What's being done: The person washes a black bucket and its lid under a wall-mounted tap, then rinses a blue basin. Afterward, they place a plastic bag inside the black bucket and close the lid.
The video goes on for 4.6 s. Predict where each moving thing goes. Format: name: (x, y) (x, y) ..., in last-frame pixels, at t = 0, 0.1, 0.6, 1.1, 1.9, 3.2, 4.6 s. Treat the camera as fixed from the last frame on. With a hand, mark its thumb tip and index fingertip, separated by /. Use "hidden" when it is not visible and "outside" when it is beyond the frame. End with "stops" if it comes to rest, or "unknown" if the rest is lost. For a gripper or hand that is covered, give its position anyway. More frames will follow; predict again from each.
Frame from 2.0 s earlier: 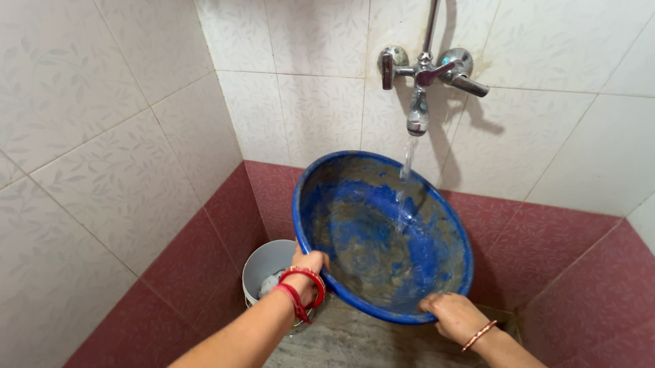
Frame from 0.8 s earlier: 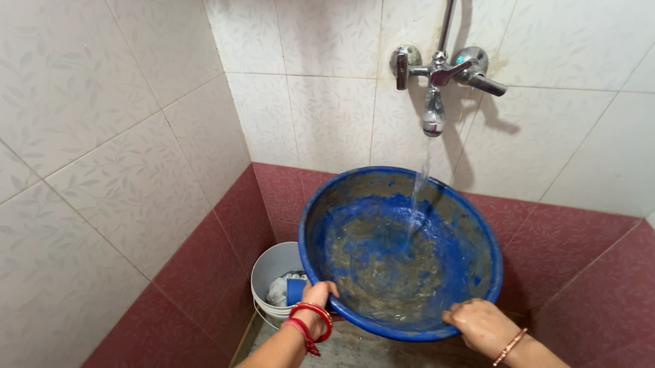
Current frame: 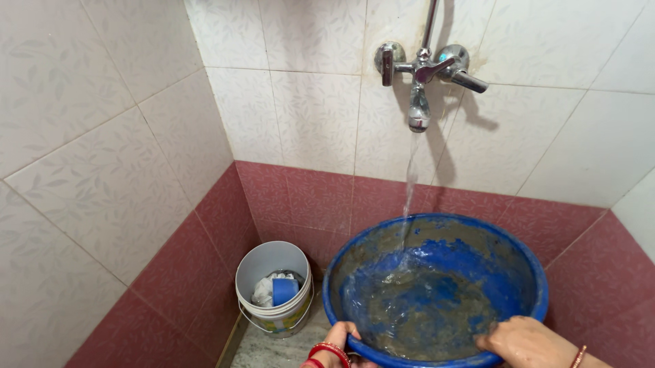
blue plastic basin: (435, 290) (433, 286) (409, 239) (408, 225) (420, 251) (410, 280) (398, 255)
chrome tap handle: (469, 81) (469, 81) (469, 81) (466, 65) stops
left hand: (357, 331)/(362, 341) (358, 324)/(360, 331) (335, 275)/(333, 268) (334, 262)/(326, 251) (331, 281)/(325, 264) (320, 329)/(313, 333) (307, 254)/(309, 239)
right hand: (501, 364)/(488, 349) (503, 356)/(491, 344) (459, 145)/(463, 142) (450, 49)/(480, 51) (501, 249)/(506, 247) (496, 256)/(501, 245) (481, 268)/(483, 262)

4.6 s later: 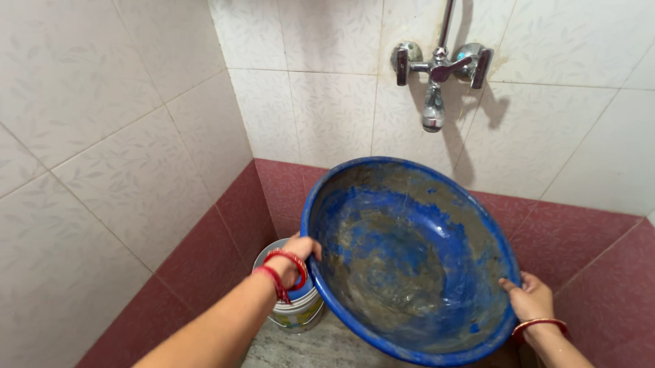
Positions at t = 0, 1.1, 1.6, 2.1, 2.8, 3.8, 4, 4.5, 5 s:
blue plastic basin: (411, 261) (417, 275) (354, 254) (363, 277) (362, 288) (408, 289) (414, 286) (445, 296) (493, 306)
left hand: (319, 254)/(322, 239) (318, 304)/(315, 297) (268, 237)/(271, 208) (272, 253)/(273, 228) (281, 257)/(280, 233) (362, 252)/(354, 235) (374, 248)/(367, 235) (404, 258)/(380, 248) (392, 270)/(383, 258)
right hand: (501, 278)/(504, 273) (518, 266)/(528, 252) (442, 283)/(443, 276) (454, 301)/(452, 297) (446, 310)/(444, 306) (409, 328)/(412, 320) (425, 321)/(429, 315) (449, 306)/(447, 299) (501, 302)/(498, 293)

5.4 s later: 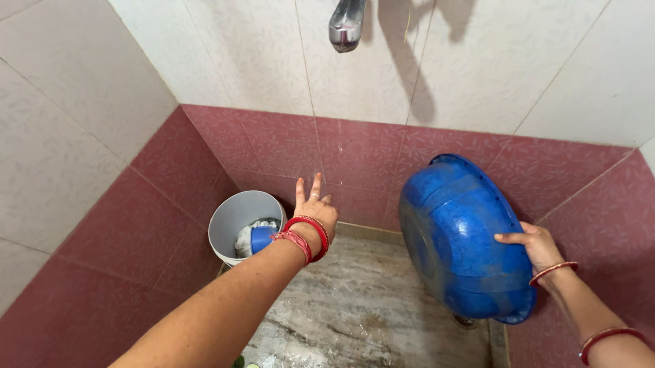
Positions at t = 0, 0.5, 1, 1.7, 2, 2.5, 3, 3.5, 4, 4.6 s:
blue plastic basin: (467, 239) (422, 226) (368, 257) (303, 285) (251, 312) outside outside outside outside outside
left hand: (320, 230)/(323, 220) (302, 240)/(305, 229) (226, 265)/(236, 249) (115, 339)/(125, 325) (99, 356)/(109, 341) outside outside outside outside outside
right hand: (498, 235)/(493, 226) (496, 206)/(480, 204) (421, 218)/(415, 224) (366, 257)/(364, 255) (303, 265)/(315, 260) outside/(250, 366) outside outside outside outside

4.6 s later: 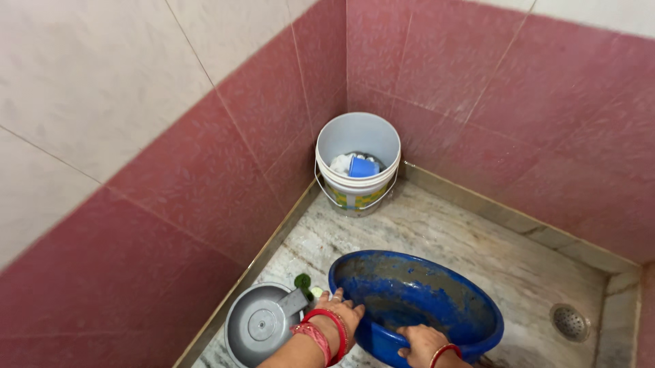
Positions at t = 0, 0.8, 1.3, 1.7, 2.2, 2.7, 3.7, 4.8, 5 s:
blue plastic basin: (416, 307) (378, 289) (378, 293) (380, 285) stops
white bucket with yellow-green label: (357, 162) (357, 162) (357, 162) (357, 162) (366, 152) (379, 162) (444, 183) (461, 192) (461, 192)
left hand: (350, 336)/(361, 305) (331, 319)/(340, 289) (342, 263)/(345, 226) (352, 240)/(352, 207) (357, 236)/(355, 205) (361, 235)/(360, 205) (395, 214)/(398, 184) outside outside
right hand: (402, 353)/(396, 335) (369, 336)/(369, 329) (358, 305)/(362, 286) (382, 195)/(375, 171) (371, 186)/(382, 180) (388, 202)/(399, 198) (439, 210)/(446, 207) outside outside

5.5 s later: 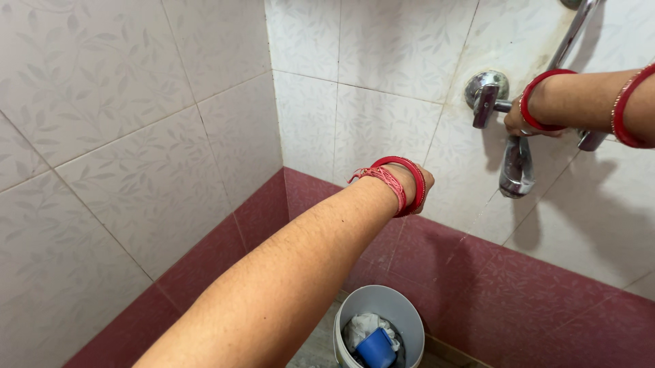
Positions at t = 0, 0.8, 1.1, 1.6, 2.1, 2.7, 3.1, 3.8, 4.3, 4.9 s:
left hand: (400, 204)/(402, 199) (381, 218)/(381, 206) (343, 238)/(346, 224) (224, 331)/(245, 300) outside outside outside outside outside outside
right hand: (525, 147)/(521, 138) (522, 125)/(492, 109) (445, 186)/(414, 164) (302, 322)/(279, 283) outside outside outside outside outside outside

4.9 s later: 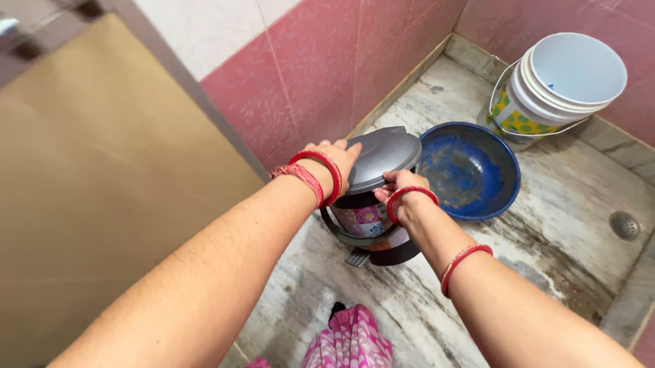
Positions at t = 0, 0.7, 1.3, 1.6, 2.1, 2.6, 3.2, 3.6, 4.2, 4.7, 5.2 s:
black pedal bucket with floral print: (377, 213) (379, 298) outside outside outside outside (230, 364) (235, 349) (260, 339) stops
grey bucket lid: (377, 158) (384, 202) (365, 322) outside outside outside (232, 311) (235, 306) (261, 304) (254, 315) (231, 252)
left hand: (338, 184)/(356, 143) (330, 298)/(359, 226) outside outside outside outside outside/(228, 359) outside/(244, 345) outside/(273, 343) (243, 348)/(230, 326) (201, 306)/(183, 293)
right hand: (387, 171)/(386, 177) (385, 206)/(384, 210) (395, 320)/(394, 313) outside/(354, 367) outside outside (286, 341)/(295, 347) (292, 316)/(290, 309) (309, 301)/(315, 300) (310, 281)/(312, 270) (250, 268)/(268, 238)

